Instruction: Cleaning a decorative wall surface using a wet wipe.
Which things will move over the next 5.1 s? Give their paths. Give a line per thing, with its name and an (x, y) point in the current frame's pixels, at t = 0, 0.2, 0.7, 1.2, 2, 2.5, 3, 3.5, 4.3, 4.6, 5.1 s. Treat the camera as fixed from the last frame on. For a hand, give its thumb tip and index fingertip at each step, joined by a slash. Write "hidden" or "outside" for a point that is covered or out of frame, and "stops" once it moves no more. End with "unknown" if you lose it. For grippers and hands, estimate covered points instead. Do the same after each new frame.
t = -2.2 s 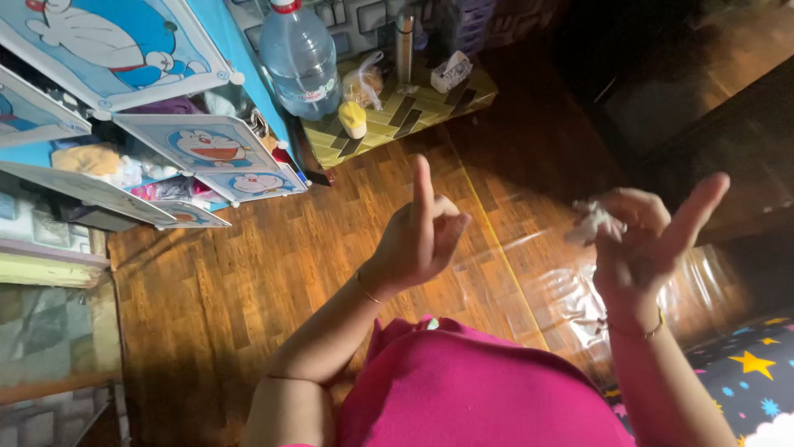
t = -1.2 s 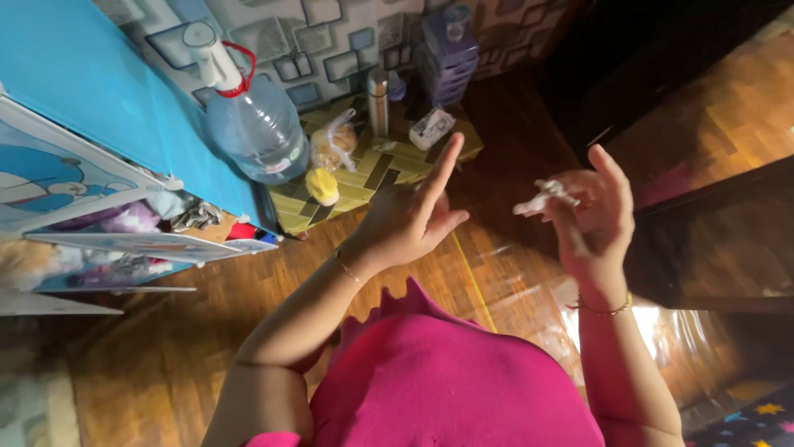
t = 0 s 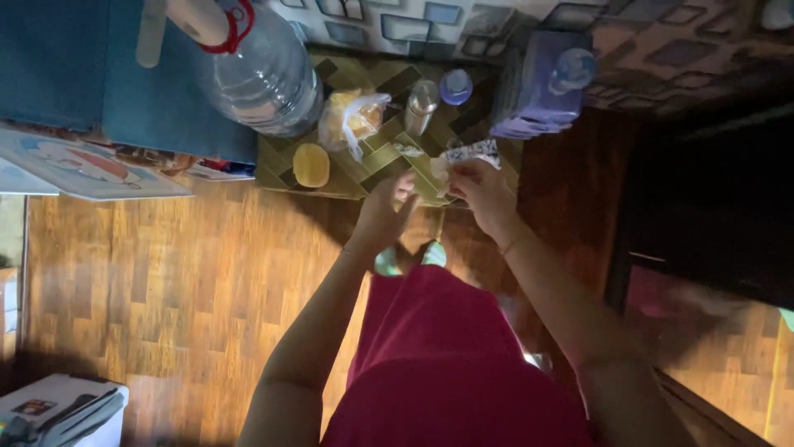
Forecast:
crumpled white tissue: (440, 169) (432, 159) (456, 135) (456, 135) (456, 135) hidden hidden hidden hidden hidden hidden
white wipe sheet: hidden hidden hidden (471, 163) (484, 140) (474, 104) (480, 76) (465, 151) (476, 160) (506, 145) (548, 120)
left hand: (418, 198)/(411, 172) (421, 183)/(415, 159) (421, 167)/(419, 152) (445, 165)/(445, 152) (472, 157)/(468, 119) (449, 120)/(454, 106) (460, 99)/(471, 90) (427, 146)/(402, 131) (457, 178)/(430, 164) (455, 166)/(439, 160) (517, 129)/(501, 115)
right hand: (451, 173)/(451, 169) (442, 155)/(442, 154) (458, 162)/(459, 156) (462, 165)/(471, 156) (491, 139)/(486, 137) (508, 102)/(514, 82) (497, 91)/(501, 75) (506, 121)/(505, 116) (512, 114)/(509, 104) (552, 89)/(536, 84) (573, 84)/(560, 72)

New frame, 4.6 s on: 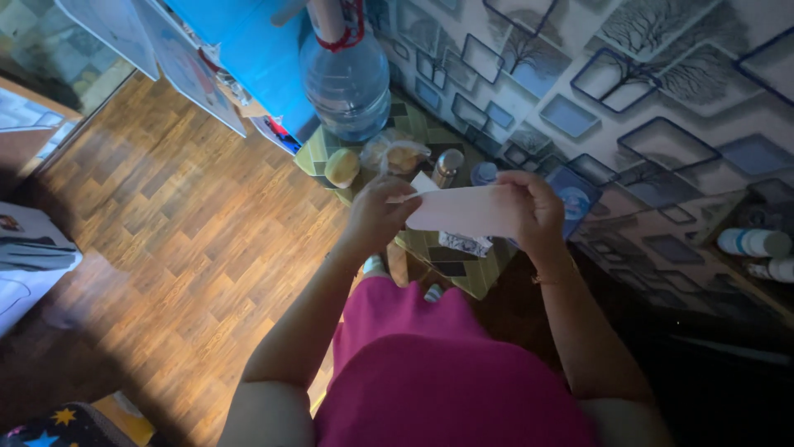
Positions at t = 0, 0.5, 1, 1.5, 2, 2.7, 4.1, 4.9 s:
white wipe sheet: (462, 209) (505, 214) (510, 207) (511, 200) (507, 202) (524, 190) (521, 176) (531, 187)
plastic water cup with blue lid: (572, 204) (572, 204) (572, 204) (574, 200) (584, 195) (571, 170) (562, 190) (584, 177)
left hand: (418, 201)/(412, 193) (483, 210)/(478, 195) (503, 195)/(498, 197) (509, 195)/(507, 189) (502, 191)/(505, 198) (515, 181)/(526, 183) (510, 170)/(522, 170) (519, 178)/(528, 181)
right hand: (510, 189)/(502, 180) (528, 195)/(526, 184) (578, 218)/(583, 212) (546, 210)/(590, 192) (562, 203)/(598, 189) (556, 201)/(583, 152) (554, 222)/(559, 170) (567, 208)/(596, 159)

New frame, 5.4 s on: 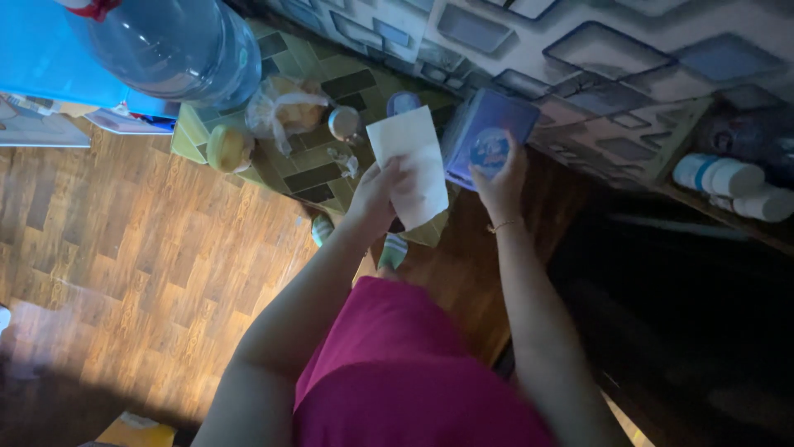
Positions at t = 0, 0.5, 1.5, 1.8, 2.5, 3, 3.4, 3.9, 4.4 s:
white wipe sheet: (411, 165) (419, 160) (143, 329) outside outside outside outside outside outside
plastic water cup with blue lid: (491, 150) (496, 151) (354, 338) hidden hidden hidden hidden hidden hidden
left hand: (393, 160)/(406, 154) (404, 154)/(418, 148) (116, 345)/(136, 312) outside outside outside outside outside outside
right hand: (470, 163)/(505, 128) (472, 165)/(517, 129) (153, 332)/(133, 304) (1, 442)/outside outside outside outside outside outside

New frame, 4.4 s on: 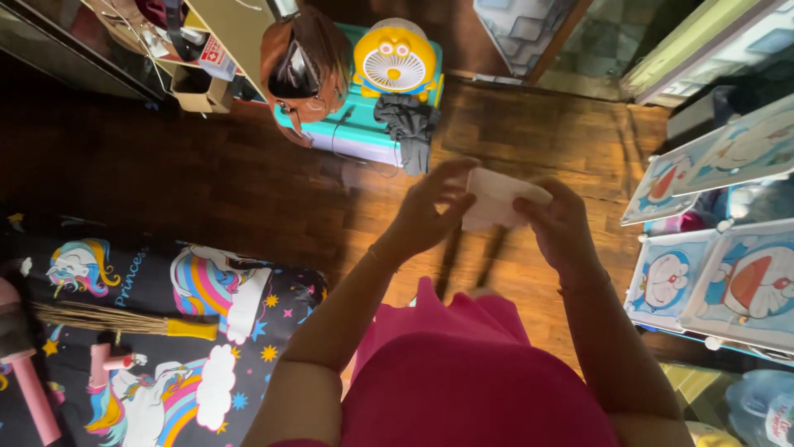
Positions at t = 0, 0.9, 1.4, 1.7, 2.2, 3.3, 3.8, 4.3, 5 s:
white wipe sheet: (500, 200) outside outside outside (433, 2) outside outside (436, 11) (431, 15)
small yellow and white fan: (395, 61) (395, 61) (395, 61) (395, 59) (401, 80) (386, 54) (396, 61) stops
left hand: (472, 199)/(474, 164) (398, 31)/outside outside (389, 15)/outside (394, 52)/(395, 28) (380, 13)/outside (390, 36)/(385, 12) (398, 48)/(394, 25) (390, 55)/(388, 34)
right hand: (518, 204)/(521, 193) outside outside outside (439, 1)/outside outside outside (443, 10)/(446, 8) (437, 14)/(440, 11)

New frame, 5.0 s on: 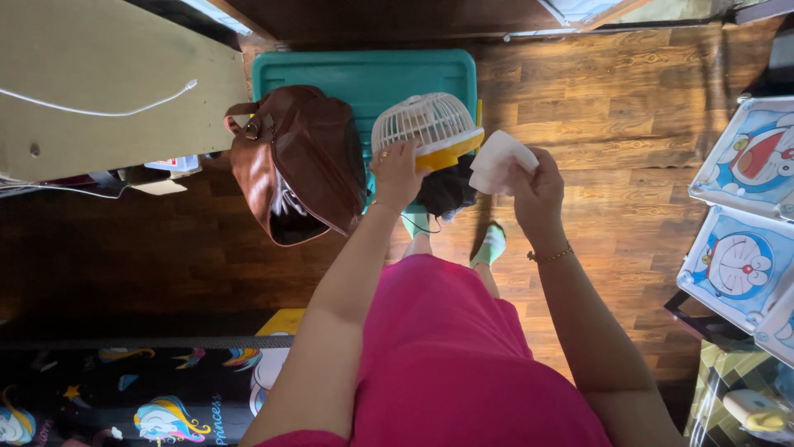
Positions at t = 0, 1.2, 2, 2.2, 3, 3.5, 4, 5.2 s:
white wipe sheet: (501, 163) (442, 145) (445, 151) (458, 131) (420, 157) (404, 161) (389, 166) (402, 147)
small yellow and white fan: (426, 133) (418, 132) (420, 133) (414, 136) (407, 142) stops
left hand: (427, 173)/(417, 142) (412, 187)/(397, 154) (414, 196)/(402, 160) (417, 200)/(401, 162) (419, 205)/(391, 173) (417, 215)/(382, 193) (420, 204)/(384, 186) (443, 151)/(395, 164)
right hand: (514, 165)/(515, 153) (445, 168)/(436, 146) (443, 177)/(436, 151) (452, 157)/(448, 134) (422, 180)/(407, 162) (419, 179)/(399, 173) (400, 172)/(386, 170) (421, 138)/(402, 147)

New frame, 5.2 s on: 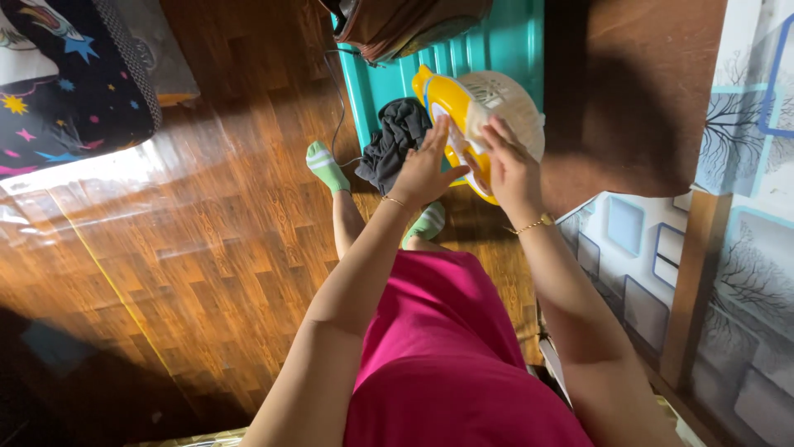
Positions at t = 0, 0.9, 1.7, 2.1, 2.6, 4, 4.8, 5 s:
white wipe sheet: (480, 124) (576, 217) outside outside outside outside outside hidden
left hand: (469, 172)/(443, 115) (483, 236)/(490, 165) (637, 440)/outside outside outside outside outside outside
right hand: (492, 147)/(481, 126) (585, 222)/(587, 192) outside outside outside outside outside unknown

